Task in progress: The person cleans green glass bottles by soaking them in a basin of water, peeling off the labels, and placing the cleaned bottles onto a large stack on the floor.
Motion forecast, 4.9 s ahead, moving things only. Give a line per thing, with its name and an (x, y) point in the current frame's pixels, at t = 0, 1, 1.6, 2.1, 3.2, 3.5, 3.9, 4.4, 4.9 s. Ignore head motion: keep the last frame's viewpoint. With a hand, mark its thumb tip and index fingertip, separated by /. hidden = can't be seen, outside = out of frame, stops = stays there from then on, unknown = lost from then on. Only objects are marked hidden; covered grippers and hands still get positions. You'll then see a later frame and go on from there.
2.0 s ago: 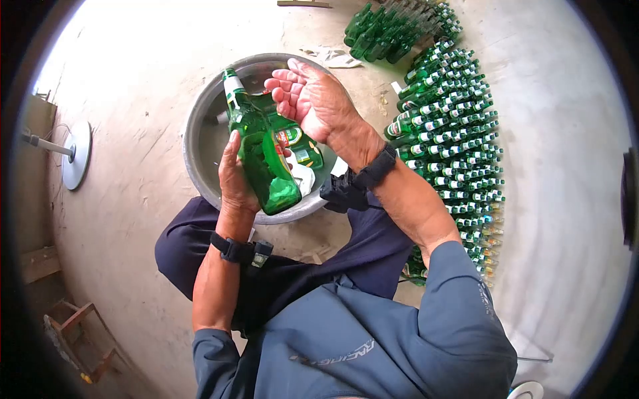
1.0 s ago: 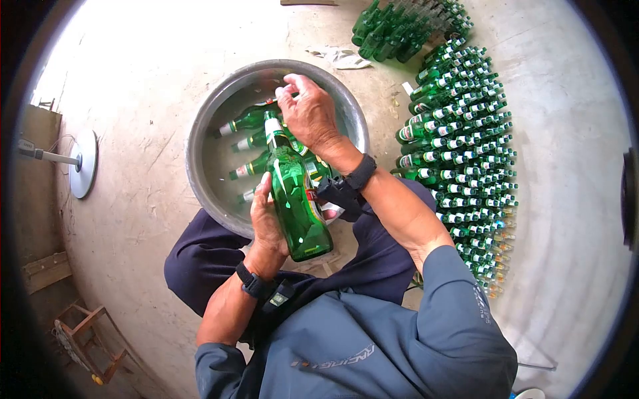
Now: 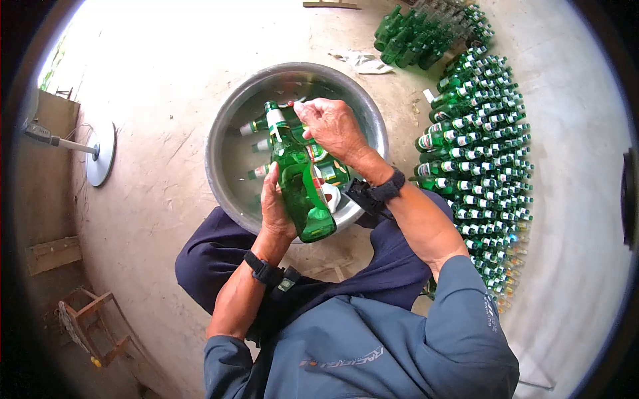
green glass bottle: (299, 178) (258, 150) (260, 156) (272, 163) (269, 160) (270, 160) (269, 159) (265, 160) (265, 156)
paper bottle label: (316, 185) (283, 153) (278, 157) (286, 165) (280, 166) (288, 166) (289, 162) (289, 155) (292, 152)
left hand: (270, 164)/(307, 160) (233, 150)/(263, 133) (235, 152)/(260, 140) (248, 157)/(271, 148) (247, 157)/(267, 154) (249, 156)/(269, 149) (246, 153)/(271, 149) (254, 150)/(272, 148) (251, 148)/(272, 143)
right hand: (296, 107)/(300, 111) (267, 169)/(278, 135) (281, 150)/(280, 144) (285, 152)/(288, 151) (282, 158)/(292, 155) (289, 149)/(297, 153) (294, 147)/(298, 155) (295, 143)/(297, 155) (297, 138)/(301, 149)

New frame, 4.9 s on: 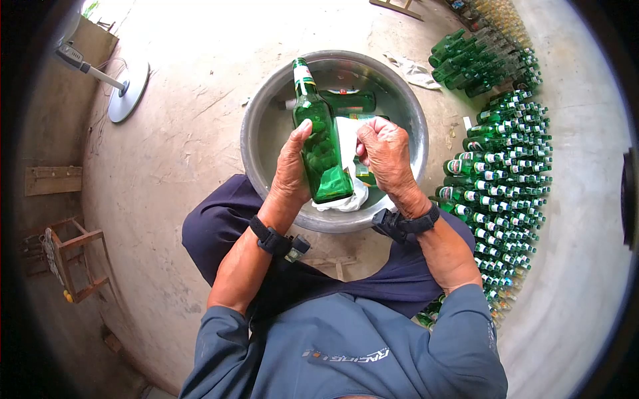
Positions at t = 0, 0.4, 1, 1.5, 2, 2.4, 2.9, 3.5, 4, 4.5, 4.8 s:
green glass bottle: (318, 136) (320, 135) (307, 129) (308, 132) (307, 130) (308, 132) (311, 138) (309, 140) stops
paper bottle label: (346, 140) (347, 137) (336, 132) (337, 135) (338, 134) (333, 139) (324, 141) (324, 150) (337, 165) stops
left hand: (307, 123)/(328, 124) (301, 120)/(329, 118) (304, 120)/(311, 118) (297, 119)/(315, 119) (292, 119)/(316, 115) (292, 124)/(318, 120) (310, 137)/(316, 123) (312, 146)/(313, 126) (301, 135)/(321, 128) (296, 132)/(314, 127) (292, 127)/(313, 126)
right hand: (356, 128)/(357, 140) (359, 125)/(359, 137) (335, 137)/(340, 153) (338, 140)/(344, 153) (339, 138)/(345, 153) (332, 141)/(334, 148) (320, 139)/(332, 146) (308, 166)/(337, 165) (340, 158)/(347, 173) (344, 164)/(347, 177) (346, 161)/(350, 175)

